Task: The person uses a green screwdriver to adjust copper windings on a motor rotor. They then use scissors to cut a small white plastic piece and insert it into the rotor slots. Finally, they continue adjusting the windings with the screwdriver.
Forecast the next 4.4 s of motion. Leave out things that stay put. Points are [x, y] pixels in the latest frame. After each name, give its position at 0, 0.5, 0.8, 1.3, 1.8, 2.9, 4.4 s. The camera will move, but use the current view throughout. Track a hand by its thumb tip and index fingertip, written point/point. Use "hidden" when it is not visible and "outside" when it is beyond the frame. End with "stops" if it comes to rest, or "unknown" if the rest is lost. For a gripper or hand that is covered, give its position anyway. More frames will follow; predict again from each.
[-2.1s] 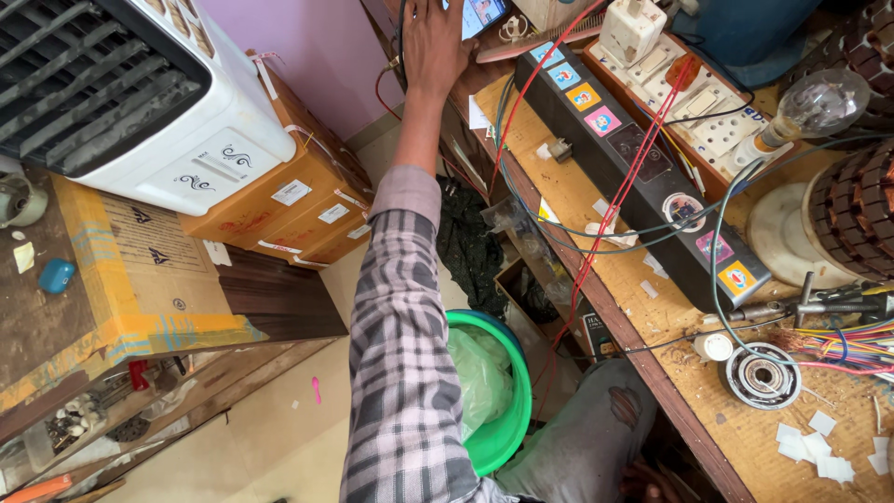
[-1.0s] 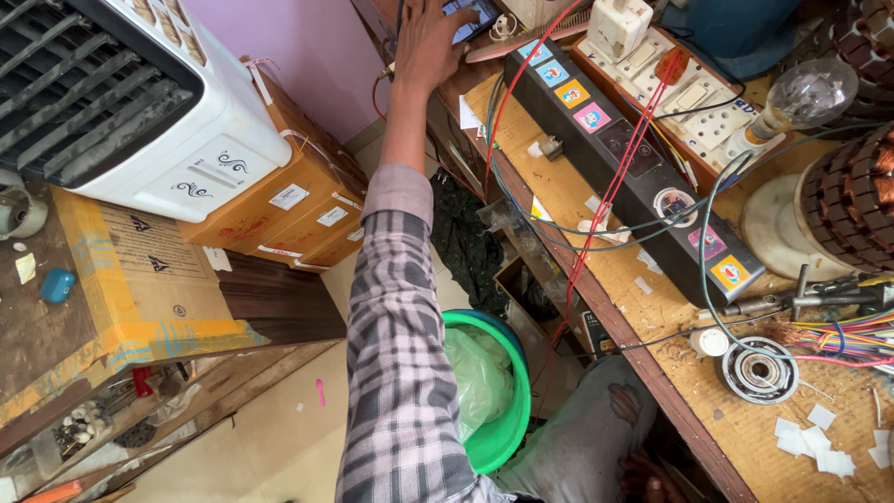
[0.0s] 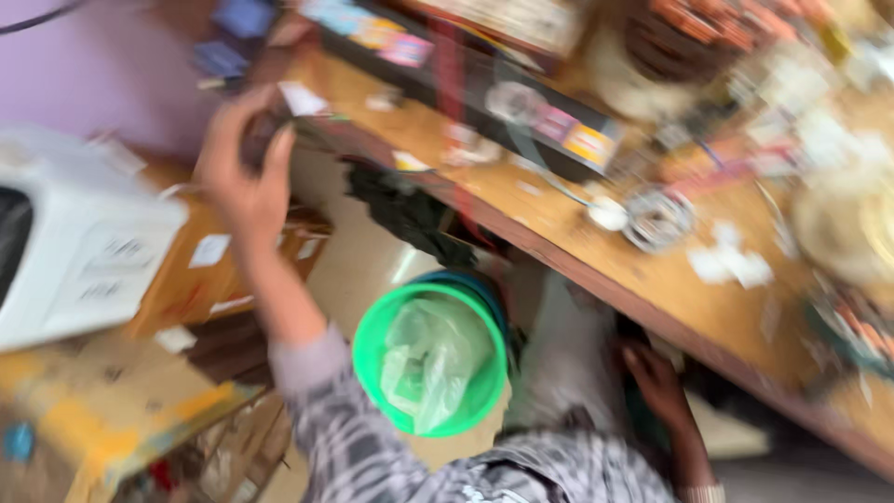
motor rotor with copper windings: [855, 324] [855, 324] [855, 324] [882, 357] outside outside outside
left hand: [286, 130]/[264, 101] [772, 492]/[805, 498] outside outside outside outside outside
right hand: [623, 349]/[615, 338] outside outside unknown

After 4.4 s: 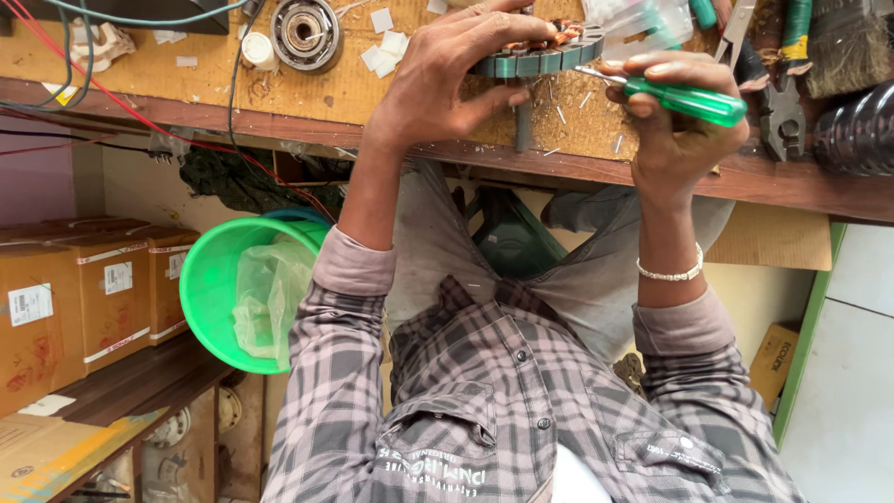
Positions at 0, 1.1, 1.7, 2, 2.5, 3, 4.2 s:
motor rotor with copper windings: [538, 52] [539, 43] [528, 53] [522, 33] outside stops
green screwdriver: [670, 96] [706, 11] [706, 11] [706, 11] [706, 11] hidden hidden
steel scissors: [735, 32] [735, 32] [735, 32] [735, 32] [735, 32] [735, 32] [617, 175]
small white plastic piece: hidden hidden hidden hidden hidden [327, 67] [544, 166]
left hand: [524, 95]/[543, 27] [510, 77]/outside [502, 88]/[505, 40] [500, 87]/[500, 37] [533, 84]/outside [369, 128]/[326, 81] [529, 159]/[536, 151]

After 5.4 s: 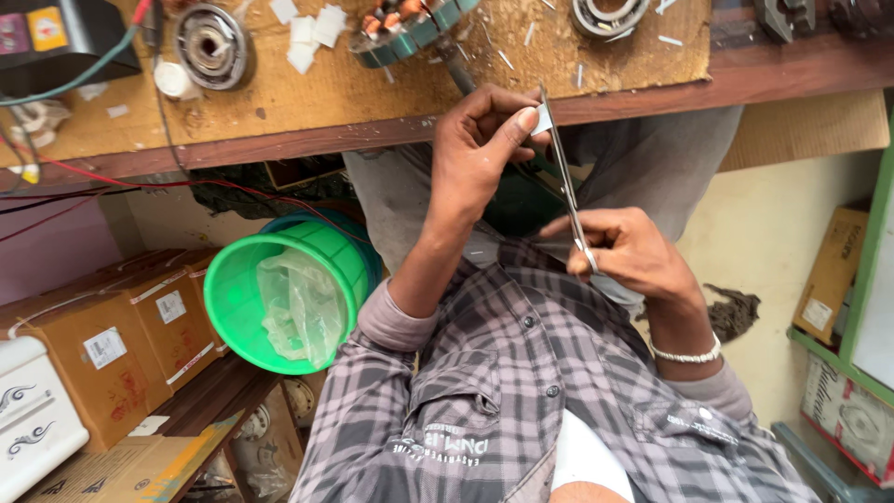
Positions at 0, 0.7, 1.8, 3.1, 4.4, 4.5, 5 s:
steel scissors: [567, 189] [554, 204] [738, 150] outside stops
small white plastic piece: [542, 120] [530, 150] [503, 140] [519, 166] [530, 153] [523, 154] [512, 185]
left hand: [529, 115]/[534, 108] [520, 152]/[524, 137] [487, 148]/[489, 120] [513, 166]/[520, 159] [524, 159]/[524, 149] [512, 162]/[514, 150] [505, 194]/[506, 187]
right hand: [568, 266]/[552, 234] [551, 284]/[536, 225] [681, 200]/[688, 143] [524, 173]/[528, 163] [541, 156]/[543, 144] [536, 159]/[539, 149] [513, 195]/[520, 184]

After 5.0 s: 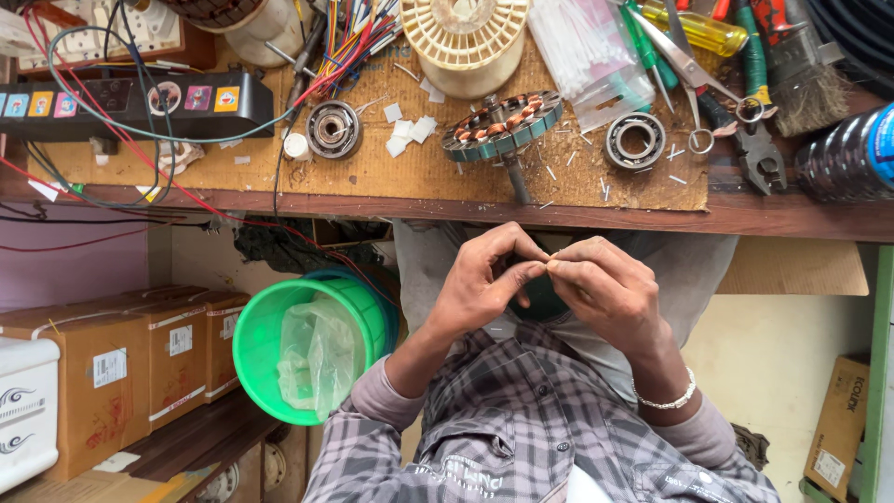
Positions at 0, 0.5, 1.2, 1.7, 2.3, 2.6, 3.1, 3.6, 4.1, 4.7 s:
motor rotor with copper windings: [503, 126] [503, 126] [503, 126] [503, 126] [533, 131] [534, 120] [527, 124] [528, 122] [519, 135] [526, 119]
small white plastic piece: [548, 261] [537, 263] [545, 273] [565, 298] [616, 202] [556, 150] [548, 147] [552, 175] [535, 183] [571, 157]
left hand: [540, 267]/[542, 262] [536, 268]/[530, 265] [537, 275]/[532, 265] [555, 308]/[554, 286] [527, 147]/[536, 102] [529, 134]/[527, 98] [538, 144]/[536, 94] [543, 145]/[548, 109] [521, 166]/[541, 110] [532, 152]/[533, 118]
right hand: [548, 269]/[557, 261] [544, 271]/[549, 259] [549, 273]/[554, 261] [575, 291]/[577, 287] [616, 196]/[623, 196] [561, 143]/[568, 143] [549, 139]/[563, 136] [554, 169]/[571, 164] [543, 176]/[556, 178] [572, 148]/[585, 145]

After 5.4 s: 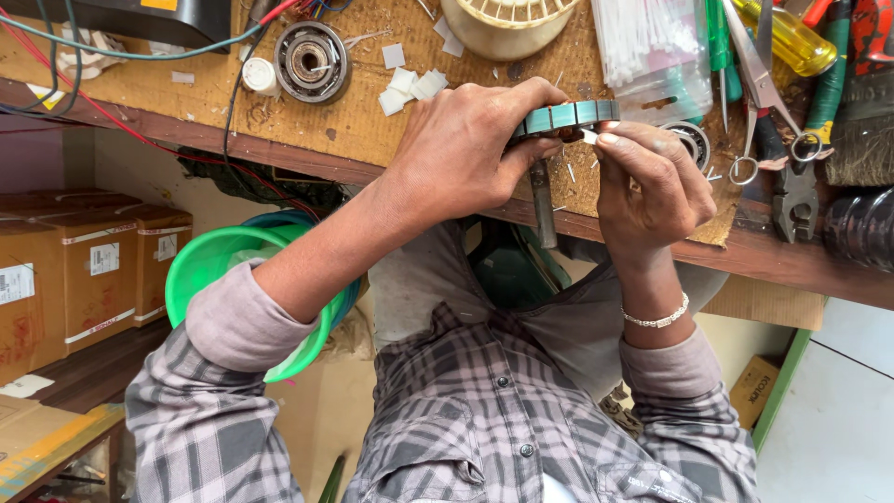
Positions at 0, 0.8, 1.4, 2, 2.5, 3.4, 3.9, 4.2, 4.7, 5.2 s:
motor rotor with copper windings: [562, 120] [554, 115] [550, 114] [545, 123] [543, 120] [547, 109] [541, 147] [515, 186] [523, 201] [528, 176]
small white plastic piece: [590, 137] [559, 128] [552, 130] hidden hidden hidden hidden hidden hidden hidden
left hand: [551, 145]/[555, 102] [549, 138]/[539, 96] [549, 134]/[518, 108] [537, 135]/[514, 115] [541, 142]/[520, 113] [547, 125]/[525, 105] [535, 164]/[535, 124] [523, 205]/[531, 143] [539, 230]/[519, 187] [543, 204]/[515, 155]
right hand: [592, 132]/[609, 134] [574, 128]/[573, 127] [569, 121]/[556, 127] [562, 140]/[543, 141] [553, 138]/[543, 137] [567, 118]/[550, 123] [549, 160]/[563, 153] [515, 205]/[561, 132] [536, 214]/[565, 161] [535, 202]/[561, 136]

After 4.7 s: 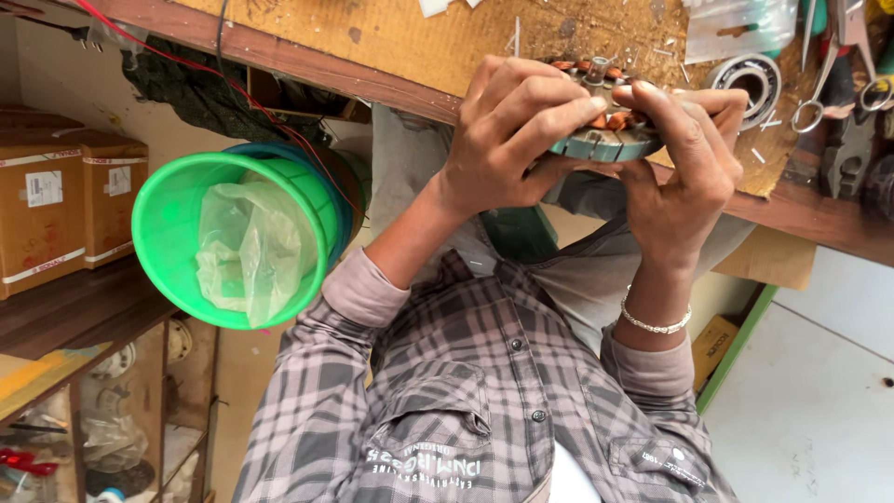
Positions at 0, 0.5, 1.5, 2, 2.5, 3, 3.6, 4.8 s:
motor rotor with copper windings: [598, 119] [609, 91] [607, 75] [611, 68] [616, 72] [621, 66] [614, 66] [630, 15]
left hand: [597, 158]/[594, 104] [612, 127]/[596, 66] [600, 139]/[611, 55] [619, 126]/[614, 68] [610, 107]/[607, 67] [622, 104]/[613, 58] [617, 102]/[609, 64] [622, 35]/outside
right hand: [597, 141]/[641, 82] [609, 121]/[642, 54] [611, 108]/[648, 52] [612, 111]/[657, 55] [615, 108]/[650, 66] [619, 92]/[653, 64] [628, 96]/[648, 69] [662, 75]/[652, 29]

